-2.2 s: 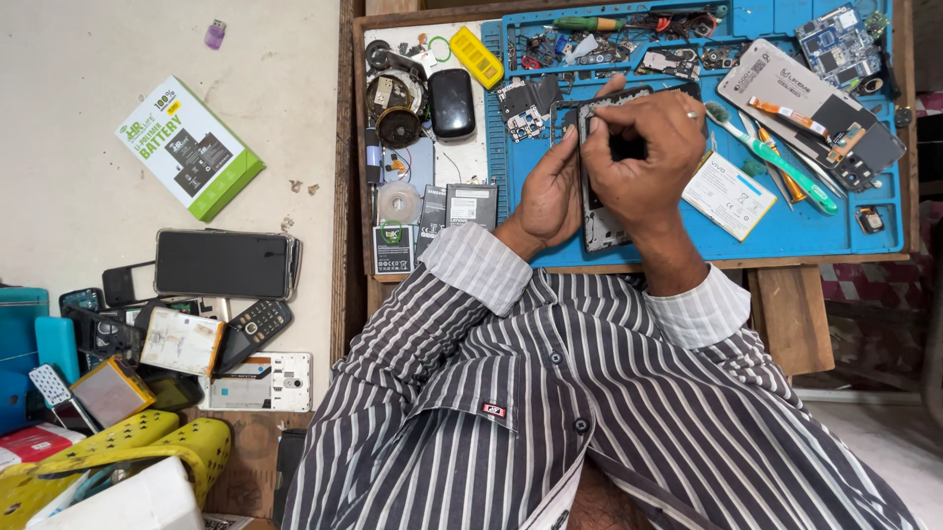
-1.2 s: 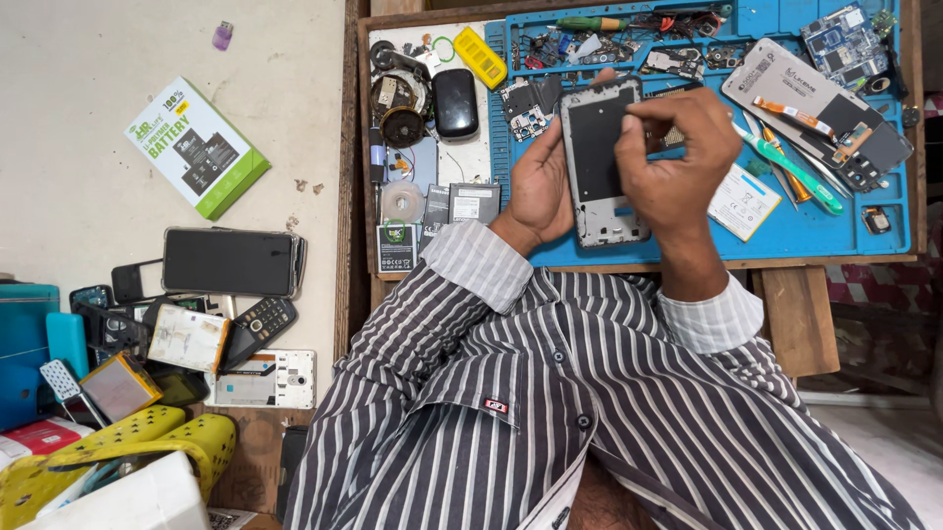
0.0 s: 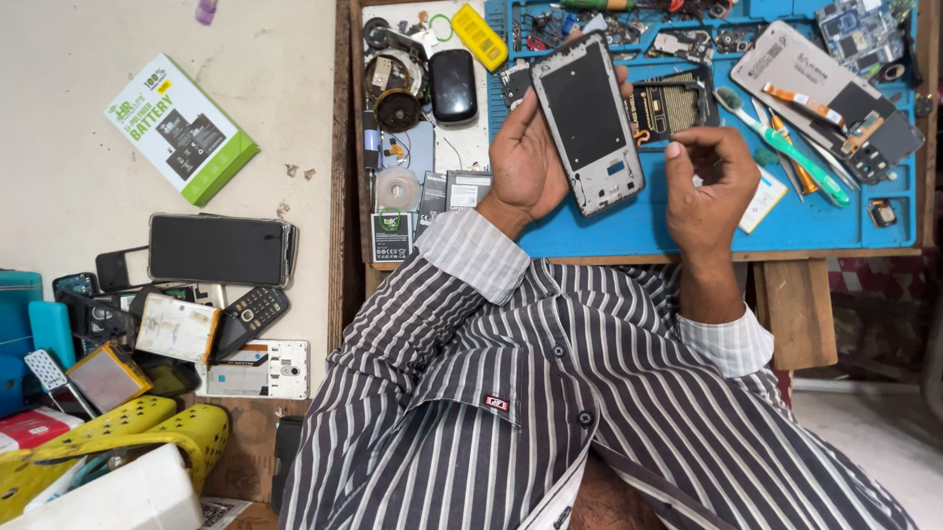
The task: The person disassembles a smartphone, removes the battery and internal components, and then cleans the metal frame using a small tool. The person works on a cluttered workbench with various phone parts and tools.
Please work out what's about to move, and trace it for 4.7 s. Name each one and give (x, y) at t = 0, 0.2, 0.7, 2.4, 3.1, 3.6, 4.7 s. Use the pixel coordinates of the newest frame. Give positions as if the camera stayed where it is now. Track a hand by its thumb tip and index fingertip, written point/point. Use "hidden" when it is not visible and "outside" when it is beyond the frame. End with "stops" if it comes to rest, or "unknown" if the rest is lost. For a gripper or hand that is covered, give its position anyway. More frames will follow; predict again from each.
gray smartphone chassis: (586, 125) (582, 120) (630, 141) (776, 121) (801, 121) stops
thin metal phone frame: (663, 110) (663, 110) (663, 110) (663, 110) (663, 110) (686, 86) (602, 148)
left hand: (529, 86)/(583, 54) (522, 96)/(577, 58) (580, 161)/(592, 56) (748, 145)/(784, 80) (737, 147)/(801, 47) (591, 168)/(591, 84) (589, 251)/(584, 156)
right hand: (674, 141)/(681, 138) (653, 148)/(657, 141) (726, 140)/(732, 139) (912, 197)/(910, 195) (926, 201)/(927, 195) (838, 176)/(839, 174) (673, 158)/(674, 150)

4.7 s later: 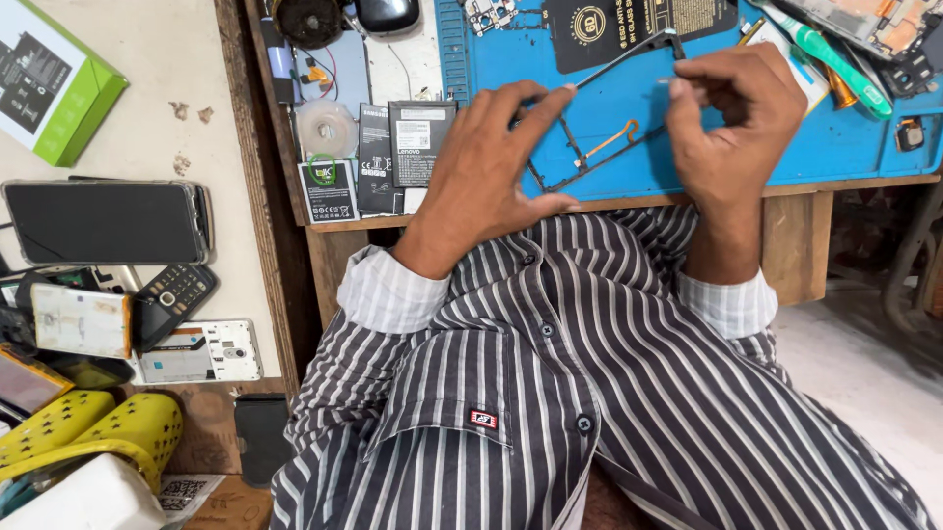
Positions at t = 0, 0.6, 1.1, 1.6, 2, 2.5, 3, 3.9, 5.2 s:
thin metal phone frame: (607, 115) (630, 113) (625, 110) (622, 111) (623, 110) (626, 110) (622, 117) (618, 118) (613, 118)
left hand: (570, 210)/(566, 85) (596, 190)/(579, 90) (595, 191)/(576, 94) (595, 188)/(573, 93) (595, 187)/(578, 89) (595, 188)/(578, 90) (576, 119)/(576, 98) (569, 117)/(574, 103) (570, 113)/(574, 101)
right hand: (685, 80)/(689, 68) (697, 36)/(696, 33) (688, 42)/(688, 38) (653, 61)/(655, 53) (661, 53)/(669, 45) (668, 47)/(682, 52) (683, 43)/(693, 39) (665, 56)/(675, 55) (631, 75)/(639, 72)

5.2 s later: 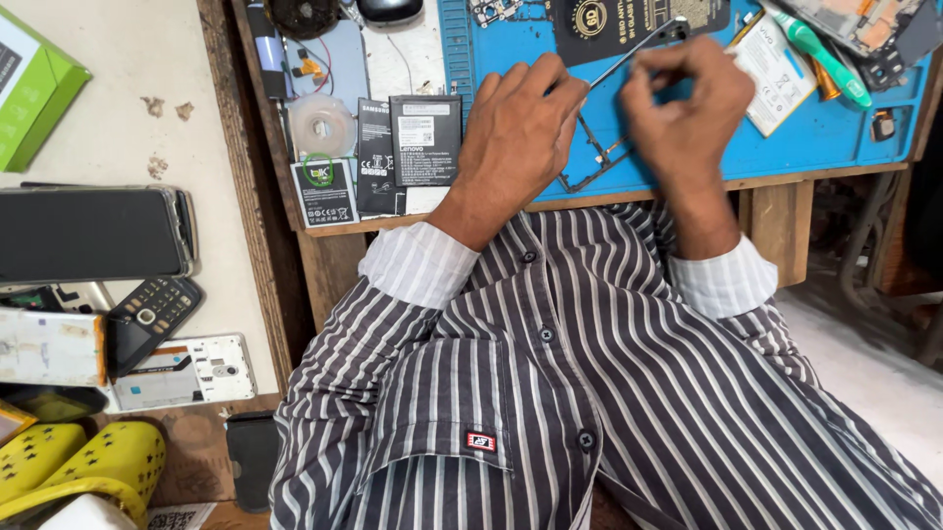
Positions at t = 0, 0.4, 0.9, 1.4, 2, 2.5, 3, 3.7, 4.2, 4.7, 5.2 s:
thin metal phone frame: (616, 109) (629, 107) (622, 102) (626, 97) (628, 83) (604, 96) (612, 86) (594, 97) (596, 98) (601, 103) (623, 99)
left hand: (577, 104)/(581, 91) (580, 103)/(584, 85) (581, 100)/(587, 78) (580, 92)/(587, 75) (575, 91)/(581, 72) (576, 88)/(578, 72) (569, 86)/(575, 68) (569, 89)/(571, 73) (571, 90)/(572, 72) (572, 88)/(572, 75) (564, 130)/(571, 90)
right hand: (640, 64)/(649, 62) (708, 33)/(722, 32) (649, 52)/(662, 47) (612, 65)/(629, 57) (595, 73)/(610, 68) (617, 47)/(631, 43) (593, 64)/(608, 60) (600, 57)/(613, 53) (620, 39)/(634, 35) (635, 28)/(650, 22) (694, 46)/(709, 21)

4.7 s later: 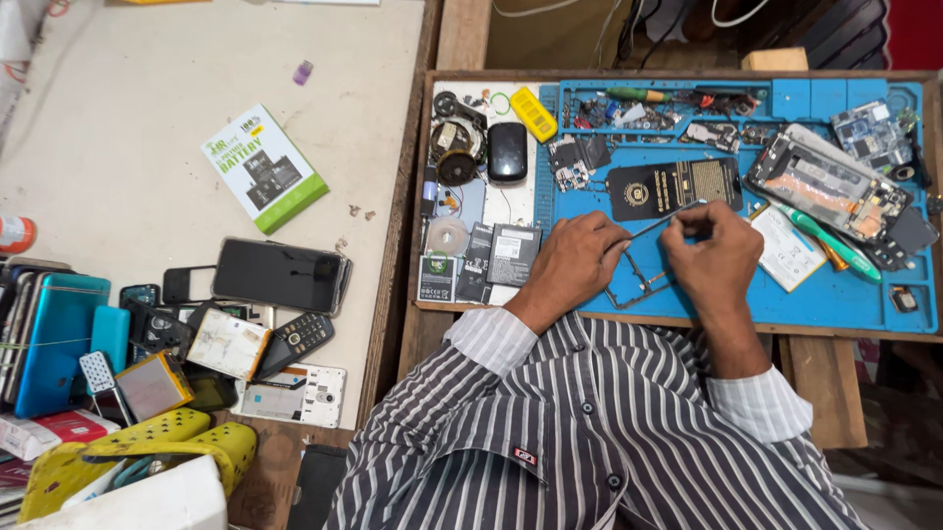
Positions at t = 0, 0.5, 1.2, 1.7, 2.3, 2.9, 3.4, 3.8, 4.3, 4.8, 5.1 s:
thin metal phone frame: (648, 258) (665, 257) (656, 260) (656, 260) (661, 257) stops
left hand: (627, 246)/(627, 239) (622, 273)/(627, 248) (626, 264)/(624, 249) (627, 264)/(623, 252) stops
right hand: (673, 218)/(684, 216) (715, 231)/(723, 217) (655, 245)/(666, 242) (655, 245)/(669, 247) (657, 245)/(670, 247) (673, 233)/(685, 235) (686, 228)/(697, 227) (669, 232)/(683, 234) (677, 231)/(691, 234) (659, 245)/(671, 247) (690, 229)/(702, 230)

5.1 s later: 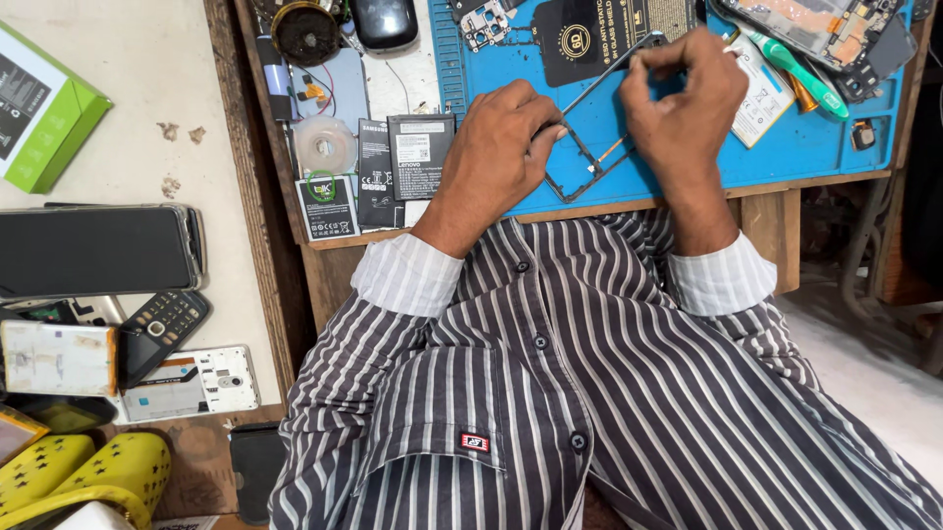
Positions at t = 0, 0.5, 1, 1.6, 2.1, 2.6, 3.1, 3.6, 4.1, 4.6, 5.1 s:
thin metal phone frame: (604, 118) (610, 117) (614, 116) (603, 117) (597, 111) (596, 111) (602, 116) (603, 113) (584, 109) (557, 87) (541, 88)
left hand: (563, 131)/(556, 126) (564, 131)/(557, 126) (565, 133)/(558, 124) (563, 131)/(555, 123) (560, 130)/(553, 120) (560, 130)/(552, 120) (562, 129)/(553, 120) (548, 132)/(571, 70) (562, 85)/(553, 73) (544, 56)/(523, 56) (530, 45)/(515, 48)
right hand: (635, 67)/(651, 68) (650, 52)/(665, 52) (681, 40)/(699, 40) (616, 82)/(630, 79) (604, 89)/(617, 90) (597, 96)/(611, 98) (650, 53)/(663, 56) (709, 71)/(725, 78) (686, 79)/(701, 87) (679, 80)/(694, 89) (663, 91)/(676, 84)

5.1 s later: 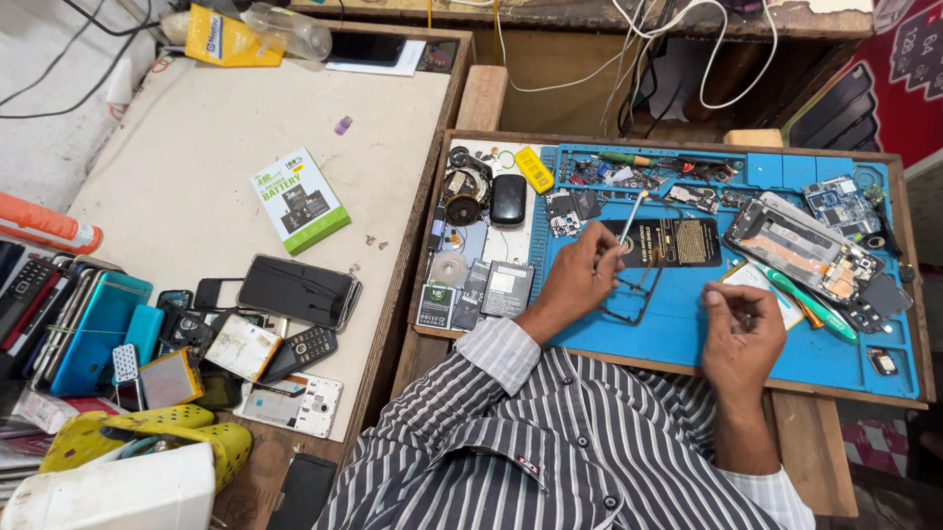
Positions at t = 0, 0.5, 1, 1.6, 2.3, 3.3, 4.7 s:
thin metal phone frame: (626, 272) (651, 232) (685, 262) (668, 316) (687, 319) stops
left hand: (622, 248)/(612, 249) (619, 241)/(612, 242) (646, 293)/(640, 290) (631, 287)/(633, 269) (644, 369)/(651, 293) (651, 364)/(649, 297) (652, 361)/(650, 297)
right hand: (713, 292)/(723, 290) (687, 279)/(697, 278) (749, 269)/(758, 274) (721, 283)/(729, 281) (734, 289)/(740, 290) (723, 284)/(735, 288) (699, 293)/(711, 296)

